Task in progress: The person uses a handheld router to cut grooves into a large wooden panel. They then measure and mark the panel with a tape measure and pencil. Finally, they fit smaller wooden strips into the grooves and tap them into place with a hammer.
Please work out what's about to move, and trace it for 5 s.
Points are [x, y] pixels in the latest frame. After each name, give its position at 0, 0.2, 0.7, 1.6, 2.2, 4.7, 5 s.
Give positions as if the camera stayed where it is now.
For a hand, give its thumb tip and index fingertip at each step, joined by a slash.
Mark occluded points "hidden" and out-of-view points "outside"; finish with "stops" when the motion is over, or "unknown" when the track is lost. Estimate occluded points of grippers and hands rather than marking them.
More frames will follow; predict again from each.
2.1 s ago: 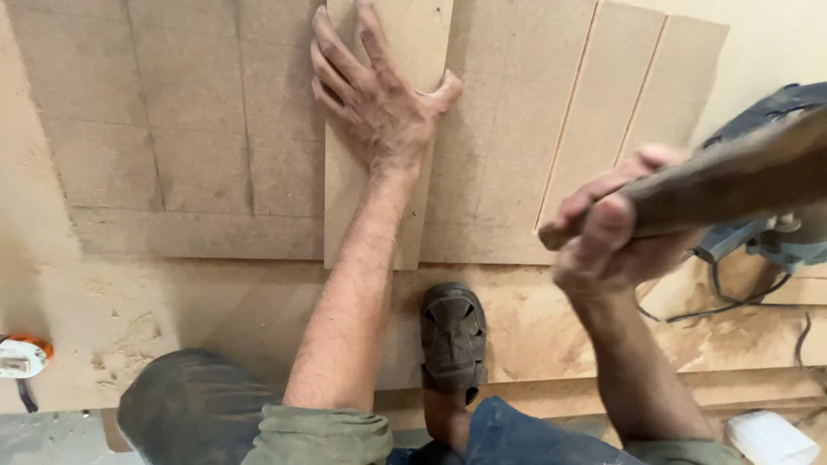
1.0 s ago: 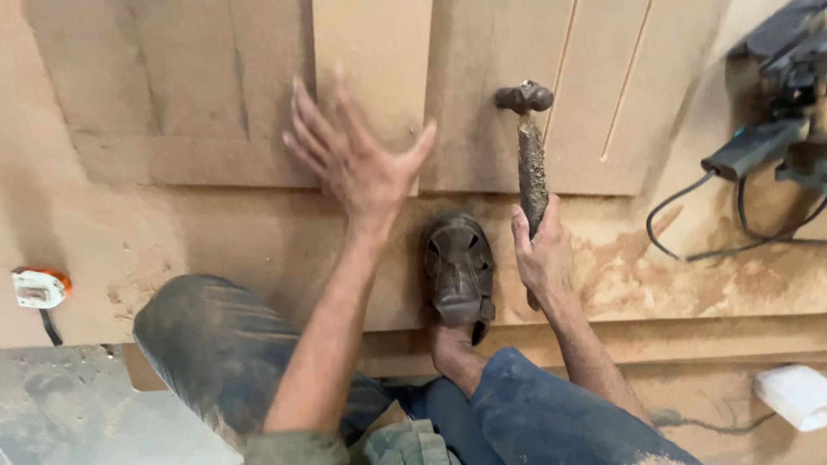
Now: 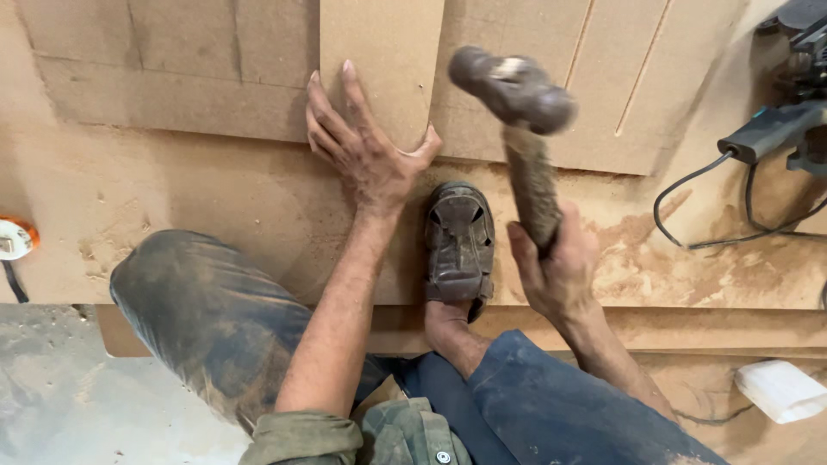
ball-peen hammer with wooden handle: [530, 174] [550, 170] [585, 183] [550, 216] [564, 307] stops
blue and black handheld router: [801, 90] [801, 90] [801, 90] [801, 90] outside hidden hidden
light rectangular wooden guide strip: [381, 45] [379, 50] [386, 53] [383, 5] outside stops
left hand: [426, 129]/[345, 68] [425, 129]/[345, 69] [436, 129]/[355, 67] [428, 126]/[346, 61] [465, 118]/[458, 57] unknown
right hand: [512, 220]/[539, 205] [531, 230]/[559, 217] [538, 230]/[559, 205] [527, 253]/[563, 242] [704, 151]/[710, 147] [524, 262]/[529, 248] [522, 265]/[528, 252]

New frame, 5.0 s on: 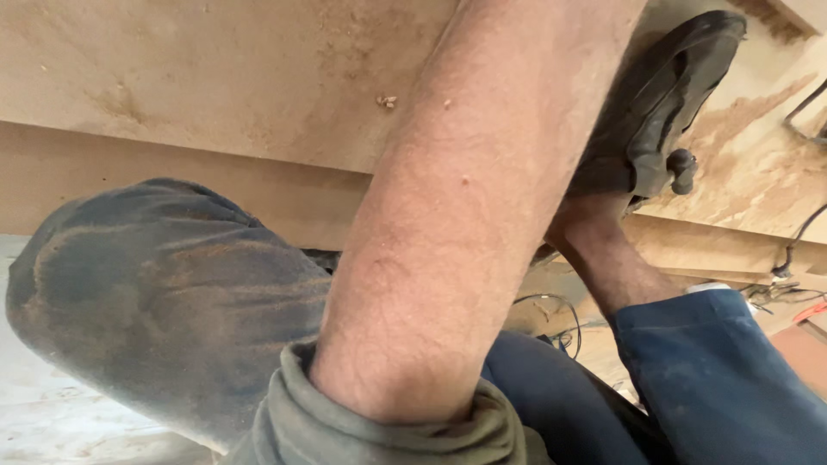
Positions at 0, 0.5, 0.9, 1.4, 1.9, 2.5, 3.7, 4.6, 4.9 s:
right hand: [549, 158]/[562, 142] [577, 134]/[594, 116] outside outside outside outside outside outside outside

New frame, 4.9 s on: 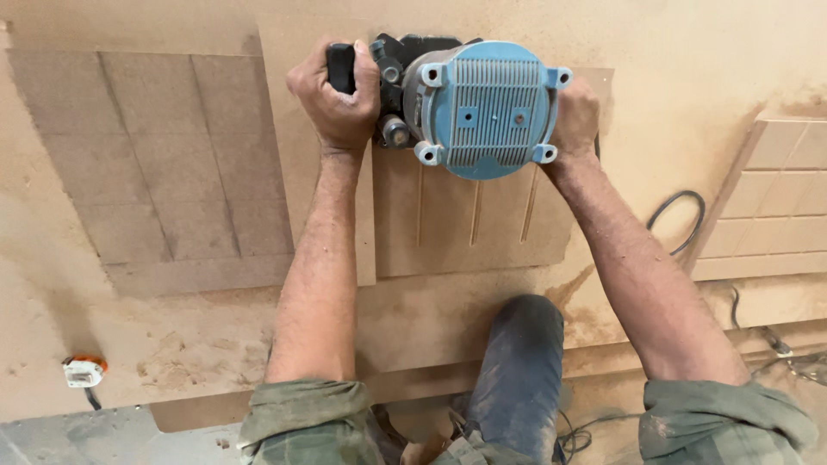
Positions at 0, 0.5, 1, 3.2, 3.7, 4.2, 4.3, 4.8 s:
blue and black handheld router: [465, 106] [459, 86] [464, 70] hidden hidden [485, 166] [474, 170] [466, 145]
left hand: [361, 40]/[358, 60] [353, 20]/[351, 41] [351, 5]/[349, 33] unknown
right hand: [525, 93]/[539, 102] [519, 78]/[535, 90] [519, 66]/[538, 77] unknown

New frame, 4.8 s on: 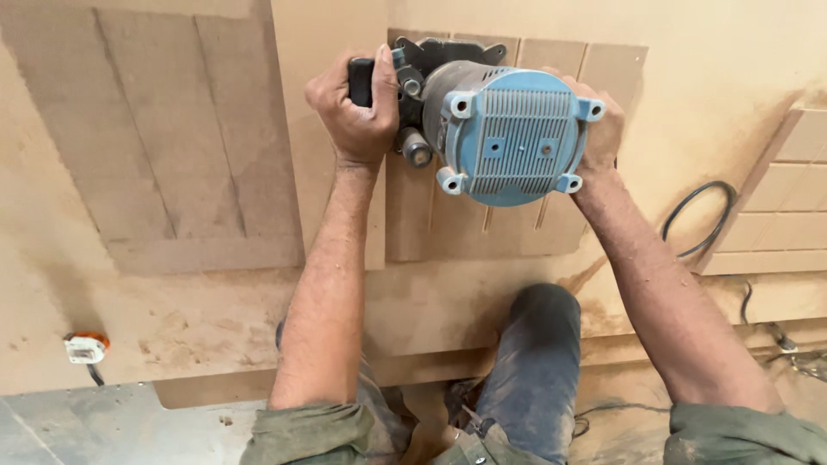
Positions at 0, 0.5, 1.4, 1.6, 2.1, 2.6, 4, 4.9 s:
ball-peen hammer with wooden handle: hidden hidden hidden hidden hidden hidden [609, 385] [469, 69]
blue and black handheld router: [488, 127] [499, 24] [692, 161] [718, 160] [706, 186] stops
light rectangular wooden guide strip: [326, 123] [326, 123] [326, 123] [329, 94] [323, 89] [328, 70] [403, 74] [410, 86]
left hand: [383, 48]/[379, 76] outside [368, 174]/[293, 172] [364, 205]/[292, 231] [347, 193]/[306, 233] [349, 191]/[307, 225] [428, 193]/[338, 171] [431, 201]/[346, 180]
right hand: [539, 94]/[544, 80] [550, 42]/[570, 58] [589, 199]/[602, 182] [617, 175]/[620, 172] [621, 174]/[619, 171] [589, 278]/[612, 270] [620, 338]/[634, 329] [444, 95]/[466, 57]

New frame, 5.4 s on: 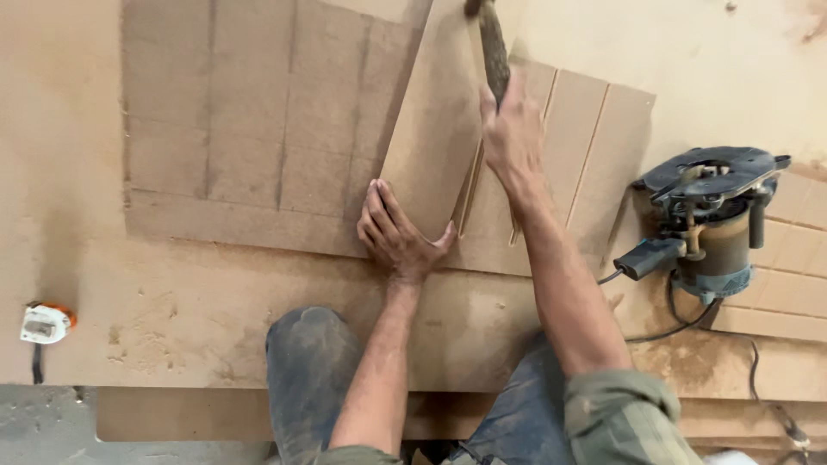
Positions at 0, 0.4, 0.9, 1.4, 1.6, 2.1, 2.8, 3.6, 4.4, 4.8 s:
ball-peen hammer with wooden handle: [495, 62] [515, 347] [587, 432] [529, 418] [495, 385] [436, 341] [423, 349] [459, 337] [599, 417] [585, 378]
light rectangular wooden guide strip: [442, 116] [447, 110] [512, 169] [475, 244] [469, 250] [477, 250] [480, 252] [480, 245] [448, 189] [354, 147]
left hand: [451, 216]/[379, 180] [455, 202]/[373, 157] [445, 263]/[401, 191] [409, 293]/[392, 221] [398, 235]/[322, 227] [390, 229]/[351, 231] [388, 234]/[355, 235] [390, 232]/[347, 231] [402, 281]/[393, 228] [284, 204]/[335, 192]
right hand: [483, 101]/[507, 86] [503, 299]/[507, 303] [558, 332]/[554, 331] [510, 330]/[514, 324] [484, 323]/[494, 303] [446, 310]/[461, 290] [443, 313]/[460, 298] [462, 301]/[479, 294] [563, 388]/[578, 387] [594, 378]/[607, 373]

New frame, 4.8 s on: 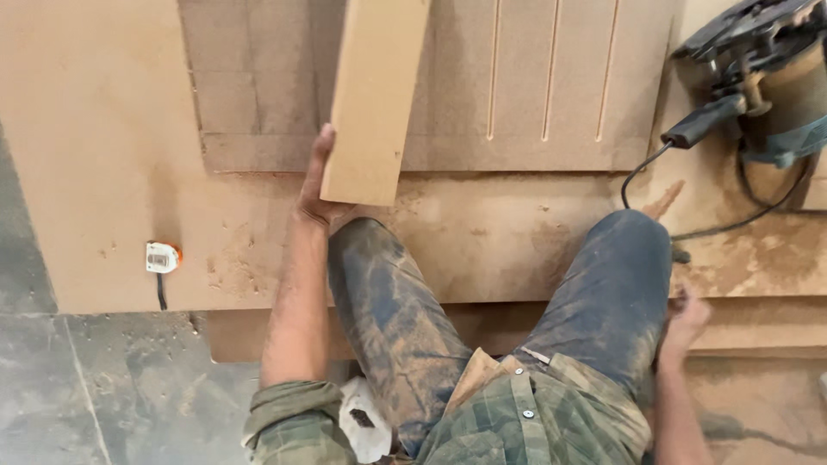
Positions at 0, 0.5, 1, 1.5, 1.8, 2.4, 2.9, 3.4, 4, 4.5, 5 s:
ball-peen hammer with wooden handle: [675, 278] [675, 278] [675, 278] [675, 278] [675, 278] [675, 278] [675, 278] [675, 278] [675, 278] [663, 308] [734, 343]
light rectangular wooden guide strip: [381, 78] [342, 90] [349, 98] [350, 113] [350, 111] [349, 108] [343, 73] [348, 69] [345, 72] [348, 76] [351, 64]
left hand: [325, 129]/[370, 122] [290, 126]/[270, 138] [400, 49]/[313, 9] [391, 67]/[304, 38] [392, 66]/[308, 41] [403, 68]/[315, 42] [390, 77]/[307, 17] [395, 19]/outside [387, 21]/outside [400, 16]/outside [398, 20]/outside
right hand: [670, 293]/[685, 287] [502, 244]/[506, 216] [376, 188]/[374, 159] [386, 195]/[384, 176] [391, 191]/[387, 172] [391, 192]/[390, 174] [391, 197]/[388, 180] [391, 196]/[388, 182] [408, 209]/[400, 181] [665, 319]/[684, 309] [691, 304]/[692, 303]

